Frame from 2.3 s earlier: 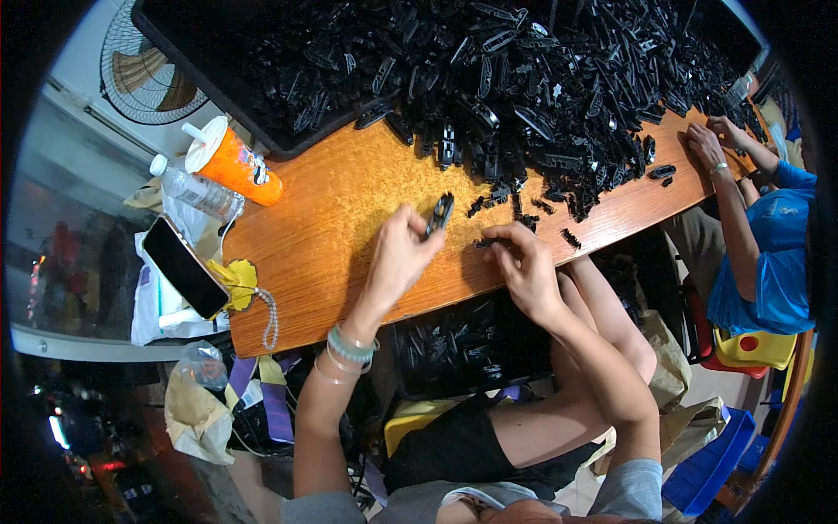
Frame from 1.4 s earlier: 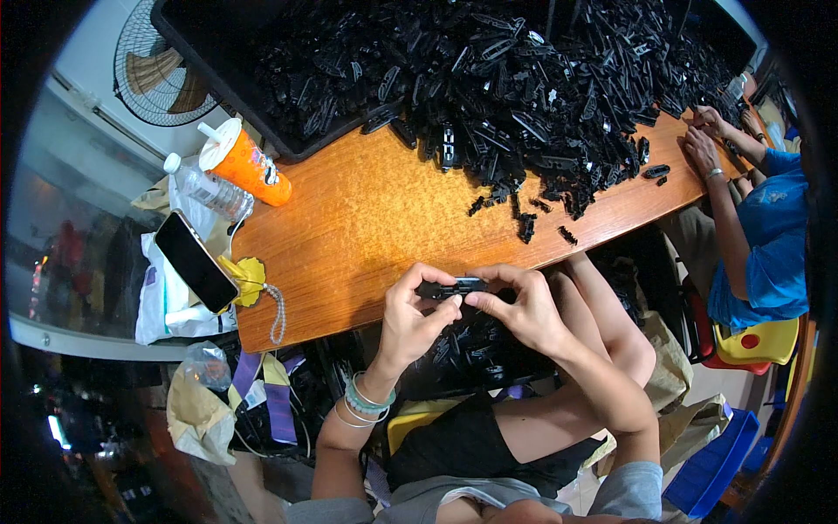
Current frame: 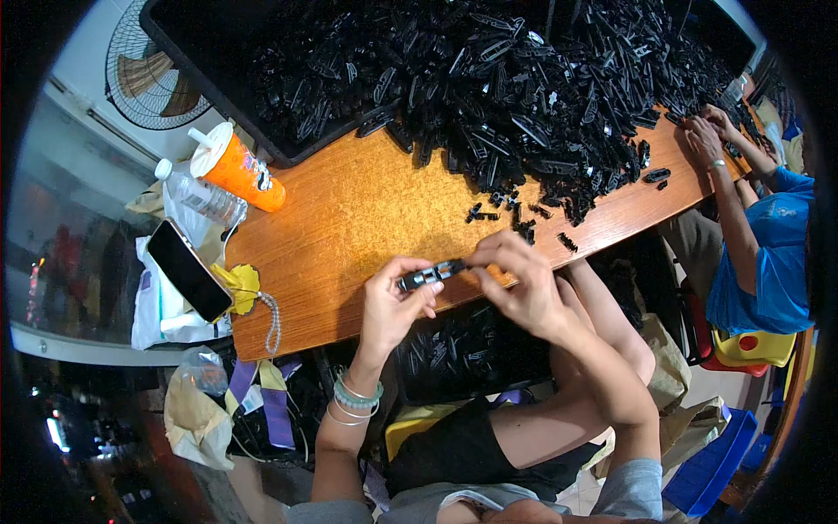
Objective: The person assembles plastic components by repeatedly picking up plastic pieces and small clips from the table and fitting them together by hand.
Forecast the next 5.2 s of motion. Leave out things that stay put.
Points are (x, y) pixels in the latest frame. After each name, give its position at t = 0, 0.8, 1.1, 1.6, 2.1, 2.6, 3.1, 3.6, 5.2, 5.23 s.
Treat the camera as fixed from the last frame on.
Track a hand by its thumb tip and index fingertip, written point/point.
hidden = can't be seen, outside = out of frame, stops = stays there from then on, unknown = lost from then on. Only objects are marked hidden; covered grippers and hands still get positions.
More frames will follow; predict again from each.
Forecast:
black oblong plastic shell: (429, 275) (440, 305) (444, 306) hidden hidden hidden hidden hidden hidden hidden
black oblong plastic shell: (424, 148) (424, 148) (424, 148) (424, 148) (417, 168) (446, 283) (447, 310) (451, 311) hidden hidden
black oblong plastic shell: (399, 136) (399, 136) (399, 136) (399, 136) (399, 136) (399, 136) (399, 136) (399, 136) (485, 299) (484, 301)
small black clip: hidden hidden hidden hidden (471, 234) (471, 264) (456, 296) hidden hidden hidden
small black clip: hidden hidden hidden hidden (468, 217) (468, 217) (468, 217) (468, 217) (479, 284) (478, 286)
left hand: (437, 284)/(429, 265) (456, 310)/(454, 290) (453, 308)/(448, 293) (430, 244)/(436, 241) (413, 185)/(406, 164) (449, 294)/(441, 271) (460, 312)/(452, 286) (449, 310)/(451, 293) (462, 314)/(456, 285) (464, 312)/(457, 282)
right hand: (480, 272)/(473, 259) (474, 308)/(471, 297) (474, 309)/(473, 285) (480, 333)/(473, 318) (490, 236)/(488, 230) (487, 278)/(484, 265) (482, 303)/(476, 292) (476, 314)/(476, 293) (497, 283)/(492, 271) (496, 285)/(491, 274)

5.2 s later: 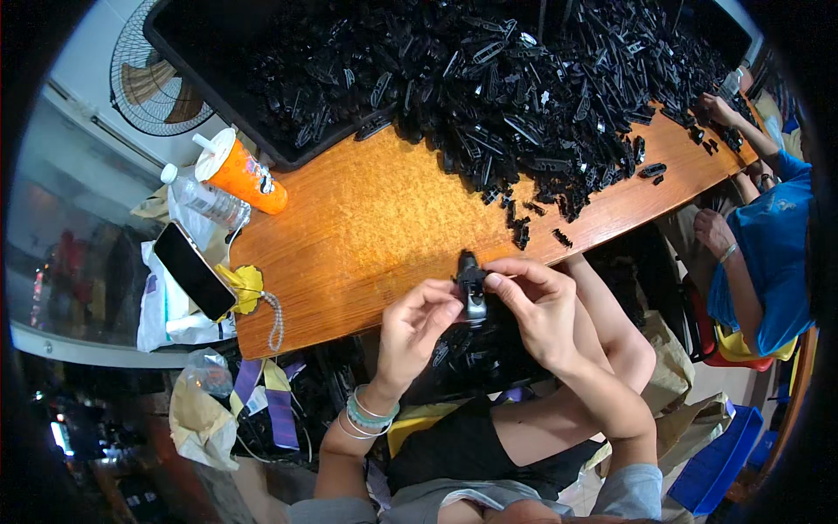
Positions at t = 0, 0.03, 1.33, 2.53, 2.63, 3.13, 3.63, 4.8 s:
black oblong plastic shell: hidden hidden (483, 174) (453, 286) (452, 284) (454, 291) (453, 299) hidden
small black clip: (534, 208) (534, 208) (538, 208) (466, 284) (467, 282) (473, 284) hidden hidden
small black clip: (562, 237) (562, 237) (562, 237) (562, 237) (562, 237) (562, 237) (562, 237) (542, 224)
left hand: (456, 308)/(450, 280) (457, 306)/(450, 276) (485, 192)/(471, 184) (468, 295)/(460, 275) (465, 293)/(458, 275) (461, 299)/(458, 278) (458, 307)/(457, 293) (469, 167)/(452, 160)
right hand: (489, 277)/(484, 265) (488, 279)/(483, 268) (546, 217)/(545, 210) (484, 289)/(484, 275) (485, 291)/(485, 275) (488, 288)/(492, 279) (476, 304)/(477, 283) (548, 233)/(551, 228)

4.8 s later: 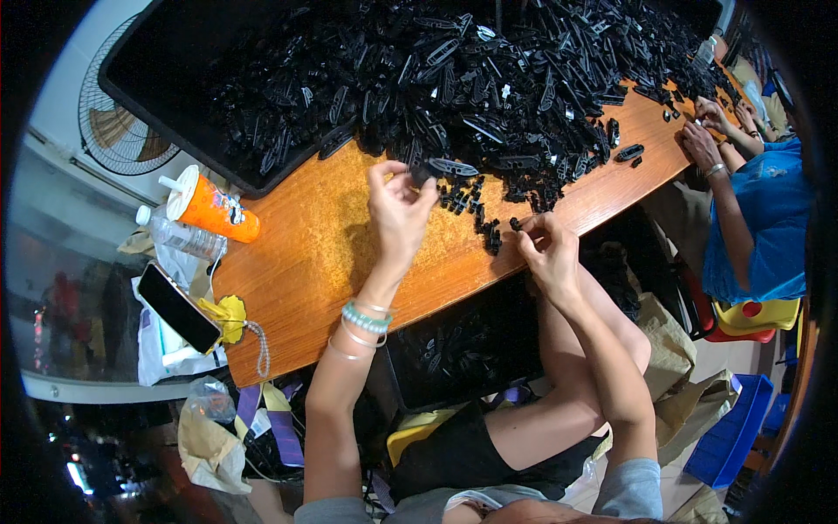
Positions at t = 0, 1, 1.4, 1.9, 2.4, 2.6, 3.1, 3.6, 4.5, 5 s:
black oblong plastic shell: (419, 176) (438, 282) (445, 291) (438, 286) hidden hidden hidden hidden hidden hidden
black oblong plastic shell: (453, 168) (453, 168) (453, 168) (453, 168) (453, 168) (462, 171) (424, 190) (434, 284) hidden hidden
black oblong plastic shell: hidden hidden hidden hidden hidden hidden hidden hidden (415, 160) (435, 249)
small black clip: (516, 225) (454, 282) (452, 291) hidden hidden hidden hidden hidden hidden hidden
small black clip: hidden hidden hidden hidden hidden hidden hidden (504, 229) (503, 226) (480, 262)
left hand: (432, 176)/(415, 171) (449, 292)/(440, 270) (454, 299)/(447, 279) (448, 294)/(443, 277) (435, 266)/(437, 259) (454, 181)/(459, 166) (433, 209)/(416, 198) (448, 291)/(445, 272) (414, 165)/(404, 153) (430, 261)/(421, 240)
right hand: (523, 233)/(527, 228) (478, 283)/(481, 276) (476, 286)/(479, 279) (469, 288)/(473, 273) (475, 292)/(475, 289) (490, 249)/(502, 238) (486, 236)/(497, 222) (466, 282)/(467, 273) (503, 229)/(506, 220) (491, 250)/(480, 246)

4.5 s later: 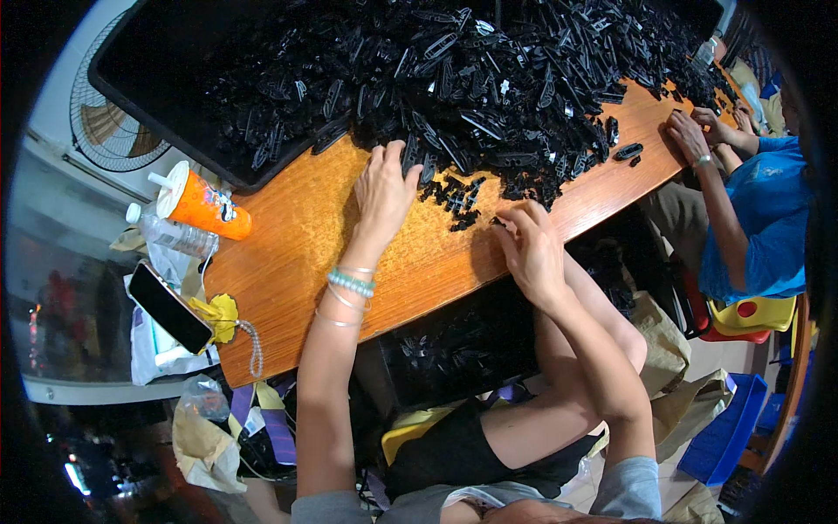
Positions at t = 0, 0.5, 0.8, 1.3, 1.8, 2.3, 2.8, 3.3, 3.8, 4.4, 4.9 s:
black oblong plastic shell: (409, 155) (429, 246) (445, 289) (434, 296) hidden hidden hidden hidden hidden hidden hidden
black oblong plastic shell: hidden hidden hidden hidden hidden (399, 160) (444, 265) (453, 290) (425, 300) hidden hidden
black oblong plastic shell: hidden hidden hidden hidden hidden hidden (382, 174) (382, 174) (382, 174) (387, 170) (411, 240)
small black clip: (499, 223) (476, 261) (458, 283) hidden hidden hidden hidden hidden hidden hidden hidden
small black clip: hidden hidden hidden (457, 228) (459, 226) (462, 238) (465, 253) (447, 288) hidden hidden hidden
left hand: (407, 160)/(397, 147) (424, 260)/(414, 237) (442, 299)/(435, 279) (433, 304)/(432, 292) (425, 167)/(416, 159) (400, 168)/(384, 164) (442, 282)/(436, 256) (446, 300)/(431, 262) (434, 307)/(430, 286) (394, 180)/(378, 168) (412, 245)/(406, 226)
right hand: (499, 226)/(502, 217) (487, 248)/(475, 244) (474, 280)/(471, 269) (455, 302)/(457, 280) (475, 239)/(469, 232) (469, 239)/(464, 233) (480, 260)/(474, 248) (468, 288)/(465, 279) (456, 300)/(454, 276) (474, 236)/(470, 225) (494, 234)/(490, 223)

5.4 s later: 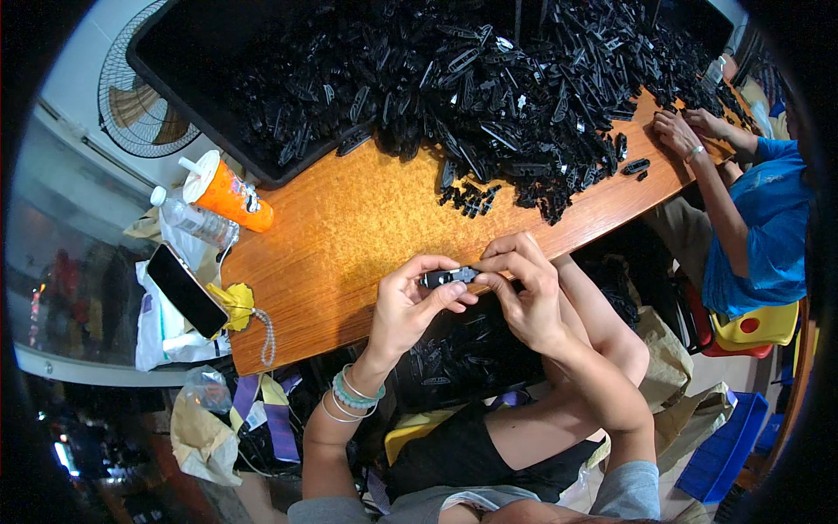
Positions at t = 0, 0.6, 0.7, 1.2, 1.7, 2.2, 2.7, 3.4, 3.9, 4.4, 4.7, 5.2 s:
black oblong plastic shell: (448, 278) (485, 298) hidden hidden hidden hidden hidden hidden hidden hidden hidden hidden
black oblong plastic shell: (445, 173) (445, 173) (445, 173) (444, 201) (448, 249) (442, 277) (443, 290) (449, 300) hidden hidden hidden hidden
black oblong plastic shell: hidden hidden hidden (420, 180) (420, 180) (420, 180) (420, 180) (420, 180) (413, 174) (450, 273) (455, 282) (466, 278)
small black clip: hidden hidden hidden (478, 228) (487, 241) (465, 268) (456, 287) hidden hidden hidden hidden hidden
small black clip: hidden hidden hidden hidden hidden (472, 238) (472, 238) (472, 238) (470, 239) (475, 265) (469, 279) hidden
left hand: (459, 283)/(458, 262) (452, 269)/(461, 261) (448, 218)/(439, 211) (446, 212)/(435, 205) (431, 257)/(431, 238) (455, 293)/(453, 267) (458, 301)/(447, 280) (447, 299)/(454, 294) (423, 176)/(409, 167) (454, 286)/(456, 262) (461, 292)/(462, 269) (457, 289)/(466, 275)
right hand: (482, 276)/(482, 263) (484, 281)/(475, 280) (489, 252)/(483, 253) (496, 215)/(498, 210) (495, 241)/(491, 228) (479, 273)/(476, 263) (477, 290)/(476, 281) (473, 301)/(473, 286) (484, 250)/(470, 242) (488, 273)/(485, 262) (488, 284)/(485, 267) (480, 290)/(477, 278)

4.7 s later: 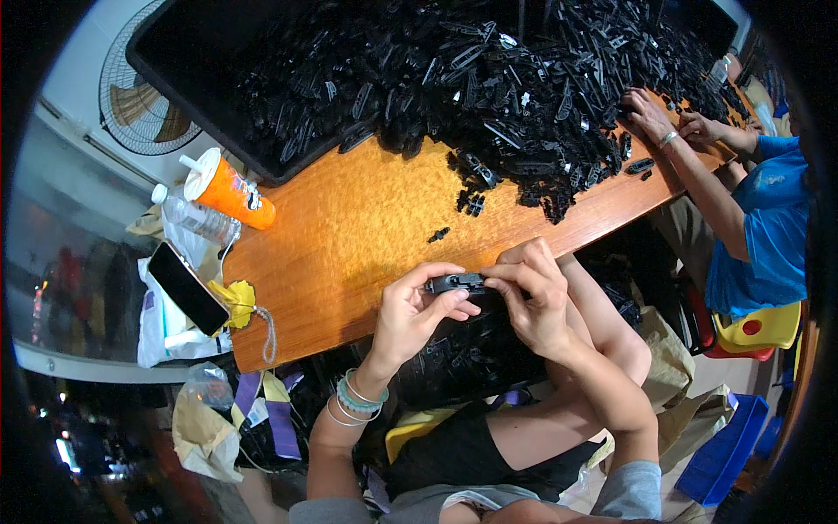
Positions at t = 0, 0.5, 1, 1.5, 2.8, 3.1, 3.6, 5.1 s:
black oblong plastic shell: (479, 170) (479, 170) (486, 182) (451, 221) (462, 297) hidden hidden hidden
black oblong plastic shell: hidden hidden hidden hidden hidden hidden (500, 180) (460, 312)
left hand: (461, 292)/(462, 269) (457, 288)/(467, 275) (466, 180)/(477, 165) (441, 231)/(438, 217) (459, 301)/(463, 292) (494, 201)/(497, 193) (491, 192)/(489, 174) (456, 316)/(467, 295)
right hand: (489, 284)/(486, 267) (481, 290)/(478, 277) (538, 199)/(540, 186) (505, 180)/(504, 161) (484, 308)/(484, 292) (527, 252)/(510, 242) (522, 209)/(522, 201) (485, 312)/(484, 308)

